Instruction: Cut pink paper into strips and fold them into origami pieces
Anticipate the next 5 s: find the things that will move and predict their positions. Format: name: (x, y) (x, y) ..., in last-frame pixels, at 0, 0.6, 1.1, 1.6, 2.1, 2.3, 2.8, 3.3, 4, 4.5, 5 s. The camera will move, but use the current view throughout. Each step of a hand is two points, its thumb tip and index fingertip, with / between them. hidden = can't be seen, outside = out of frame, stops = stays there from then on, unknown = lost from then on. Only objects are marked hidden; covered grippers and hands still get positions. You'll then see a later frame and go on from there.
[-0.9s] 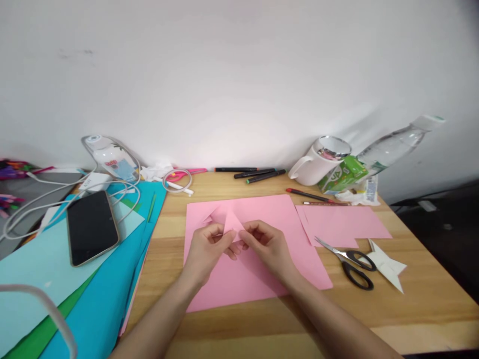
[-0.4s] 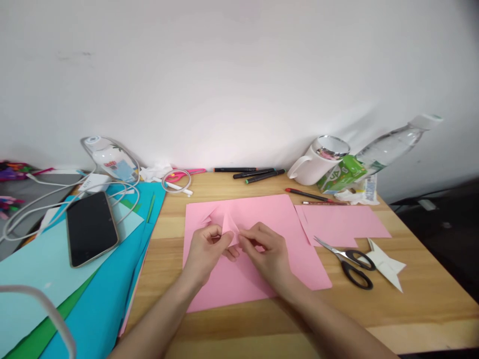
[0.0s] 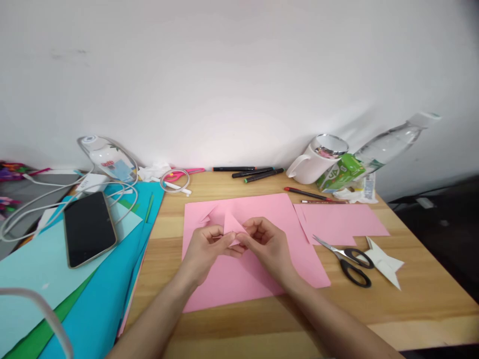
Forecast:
left hand: (239, 235)/(239, 239) (240, 236)/(235, 244) (238, 236)/(236, 243) (237, 234)/(242, 237) (238, 232)/(240, 240) (237, 231)/(237, 239) (230, 230)/(227, 239) (228, 225)/(227, 235) (237, 233)/(229, 246) (237, 234)/(232, 251) (234, 231)/(229, 244)
right hand: (240, 234)/(244, 228) (239, 236)/(240, 232) (240, 236)/(244, 229) (240, 233)/(243, 236) (240, 233)/(243, 238) (238, 235)/(244, 234) (237, 237)/(241, 234) (252, 223)/(243, 226) (233, 244)/(235, 245) (231, 257)/(231, 236) (236, 248)/(234, 236)

